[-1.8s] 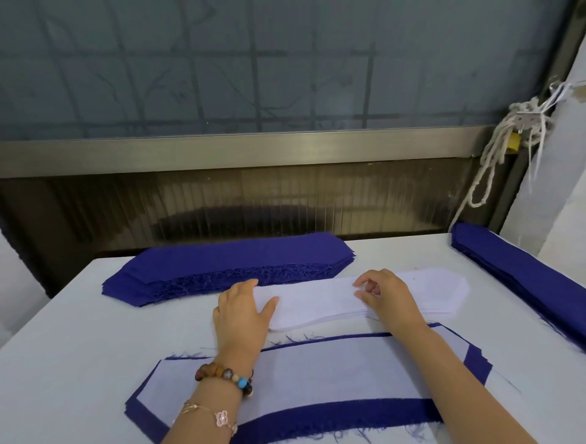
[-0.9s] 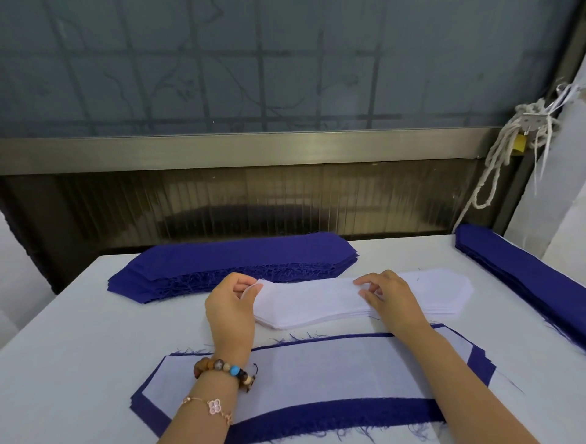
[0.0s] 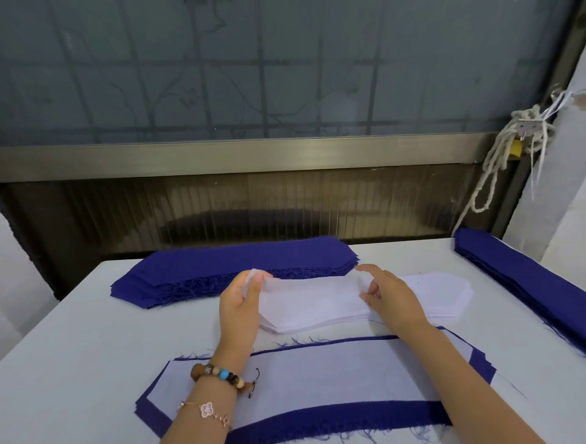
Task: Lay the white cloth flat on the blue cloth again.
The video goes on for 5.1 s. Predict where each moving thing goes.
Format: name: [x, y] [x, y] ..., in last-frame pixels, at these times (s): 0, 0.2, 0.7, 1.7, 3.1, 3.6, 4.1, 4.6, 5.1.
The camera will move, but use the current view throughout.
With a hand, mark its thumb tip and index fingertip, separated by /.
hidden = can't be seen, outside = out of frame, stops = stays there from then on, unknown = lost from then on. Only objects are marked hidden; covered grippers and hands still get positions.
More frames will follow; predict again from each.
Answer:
white cloth piece: [352, 297] [351, 296] [346, 297] [347, 298] [350, 297] [348, 289] [331, 295] [315, 346] [314, 370]
left hand: [258, 274]/[270, 278] [254, 274]/[267, 279] [250, 277]/[265, 281] [249, 279]/[262, 285] [253, 293]/[253, 282] [246, 284]/[244, 273] [212, 292]/[212, 279] [175, 344]/[180, 333] [173, 371]/[181, 359]
right hand: [363, 292]/[357, 266] [363, 291]/[352, 269] [376, 289]/[385, 277] [449, 279]/[468, 274] [462, 272]/[466, 277] [467, 268]/[471, 270] [454, 275]/[457, 280] [461, 315]/[463, 326] [461, 344]/[465, 354]

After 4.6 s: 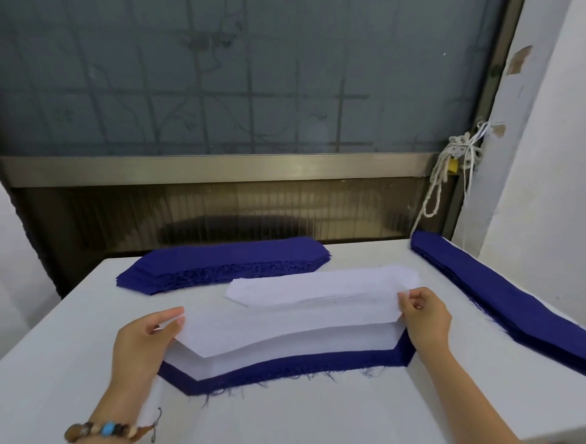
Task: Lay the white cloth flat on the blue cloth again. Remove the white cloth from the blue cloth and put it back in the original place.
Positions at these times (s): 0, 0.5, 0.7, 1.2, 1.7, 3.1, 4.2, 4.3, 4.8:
white cloth piece: [291, 319] [289, 337] [290, 337] [288, 336] [290, 337] [292, 336] [287, 357] stops
left hand: [178, 317]/[182, 309] [177, 338]/[183, 329] [176, 339]/[183, 329] [175, 344]/[174, 333] [164, 346]/[173, 335] [196, 352]/[202, 344] [192, 268]/[200, 263] [190, 261]/[196, 256] [190, 258]/[187, 255]
right hand: [403, 292]/[404, 299] [404, 314]/[405, 320] [404, 313]/[406, 321] [401, 319]/[403, 320] [411, 318]/[406, 318] [373, 323]/[371, 324] [304, 268]/[294, 268] [290, 260]/[279, 259] [253, 252]/[255, 250]

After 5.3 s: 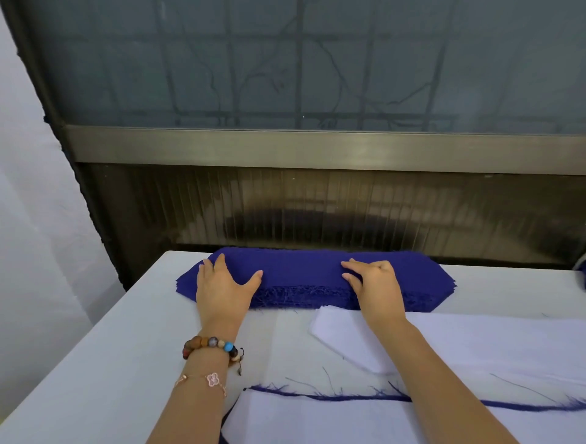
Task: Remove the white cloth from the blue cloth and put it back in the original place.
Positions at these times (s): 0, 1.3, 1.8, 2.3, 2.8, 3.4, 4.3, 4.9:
blue cloth piece: [317, 268] [320, 267] [318, 263] [315, 265] [317, 264] [321, 265] [333, 263] [375, 332]
left hand: [258, 269]/[217, 252] [225, 252]/[217, 246] [206, 249]/[210, 245] [206, 247]/[213, 244] [204, 249]/[210, 251] [206, 247]/[214, 252] [221, 251]/[221, 258] [236, 320]/[236, 330]
right hand: [347, 267]/[348, 253] [352, 265]/[350, 251] [352, 270]/[336, 236] [328, 259]/[335, 249] [370, 257]/[379, 254] [422, 261]/[436, 269] [454, 250]/[455, 257] [551, 327]/[550, 344]

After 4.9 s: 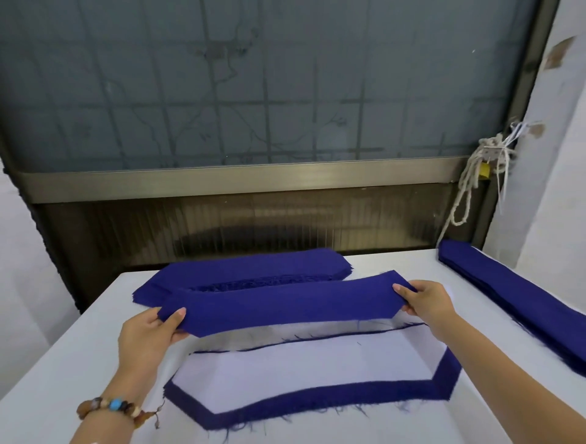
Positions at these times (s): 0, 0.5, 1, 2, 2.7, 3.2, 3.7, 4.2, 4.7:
blue cloth piece: [286, 304] [300, 343] [307, 358] [309, 365] [309, 364] [308, 364] [306, 375] stops
left hand: [181, 309]/[182, 316] [185, 353]/[186, 354] [188, 371]/[186, 377] [185, 378]/[190, 364] [180, 375]/[186, 370] [174, 372]/[196, 358] [200, 382]/[209, 372] [198, 369]/[209, 369] [225, 291]/[231, 282]
right hand: [394, 283]/[396, 294] [419, 317]/[421, 326] [431, 332]/[434, 339] [433, 337]/[445, 344] [435, 332]/[444, 339] [438, 330]/[432, 329] [414, 341]/[411, 341] [404, 334]/[396, 336] [297, 289]/[290, 290]

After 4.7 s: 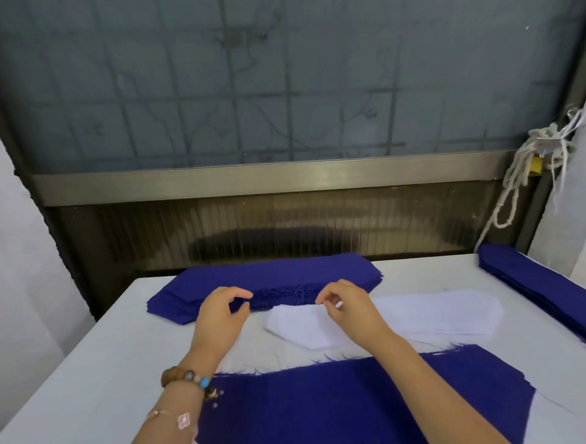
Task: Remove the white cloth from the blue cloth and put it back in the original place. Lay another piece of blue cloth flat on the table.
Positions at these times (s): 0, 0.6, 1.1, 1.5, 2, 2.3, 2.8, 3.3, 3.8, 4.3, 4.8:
left hand: [245, 302]/[252, 293] [224, 274]/[227, 274] [226, 277]/[220, 274] [217, 278]/[185, 272] [210, 279]/[197, 269] [203, 281]/[206, 275] [196, 264]/[196, 260] [195, 267]/[196, 262] [197, 266]/[197, 265] [196, 270]/[185, 245] [203, 274]/[198, 259]
right hand: [324, 301]/[317, 302] [282, 273]/[278, 273] [279, 275]/[283, 274] [282, 273]/[282, 258] [283, 273]/[283, 259] [284, 271]/[282, 258] [284, 274]/[285, 243] [318, 269]/[330, 258] [357, 263]/[372, 267] [371, 255]/[378, 246] [369, 263]/[365, 251]

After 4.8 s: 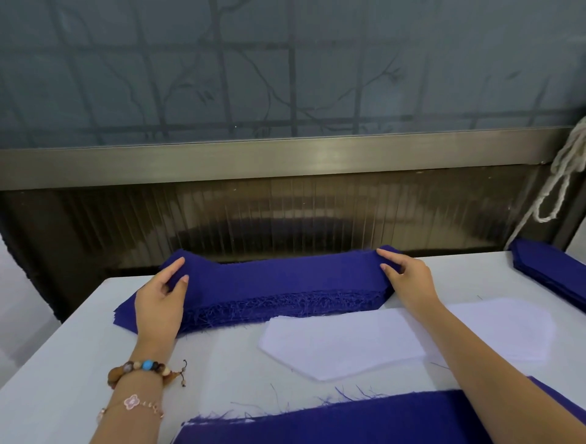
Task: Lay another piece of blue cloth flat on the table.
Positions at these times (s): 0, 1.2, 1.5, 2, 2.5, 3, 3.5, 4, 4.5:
blue cloth piece: [282, 276] [337, 344] [354, 389] [367, 441] outside outside outside stops
left hand: [184, 277]/[178, 257] [191, 359]/[181, 327] [194, 404]/[184, 366] outside/[192, 410] outside/[189, 429] outside/[186, 432] outside/[186, 432] outside/[186, 437] outside
right hand: [386, 264]/[380, 249] [492, 319]/[474, 296] [525, 361]/[503, 332] [568, 406]/[526, 374] [558, 411]/[525, 379] [544, 412]/[523, 381] [548, 412]/[524, 379] [549, 413]/[530, 376] [540, 412]/[521, 399]

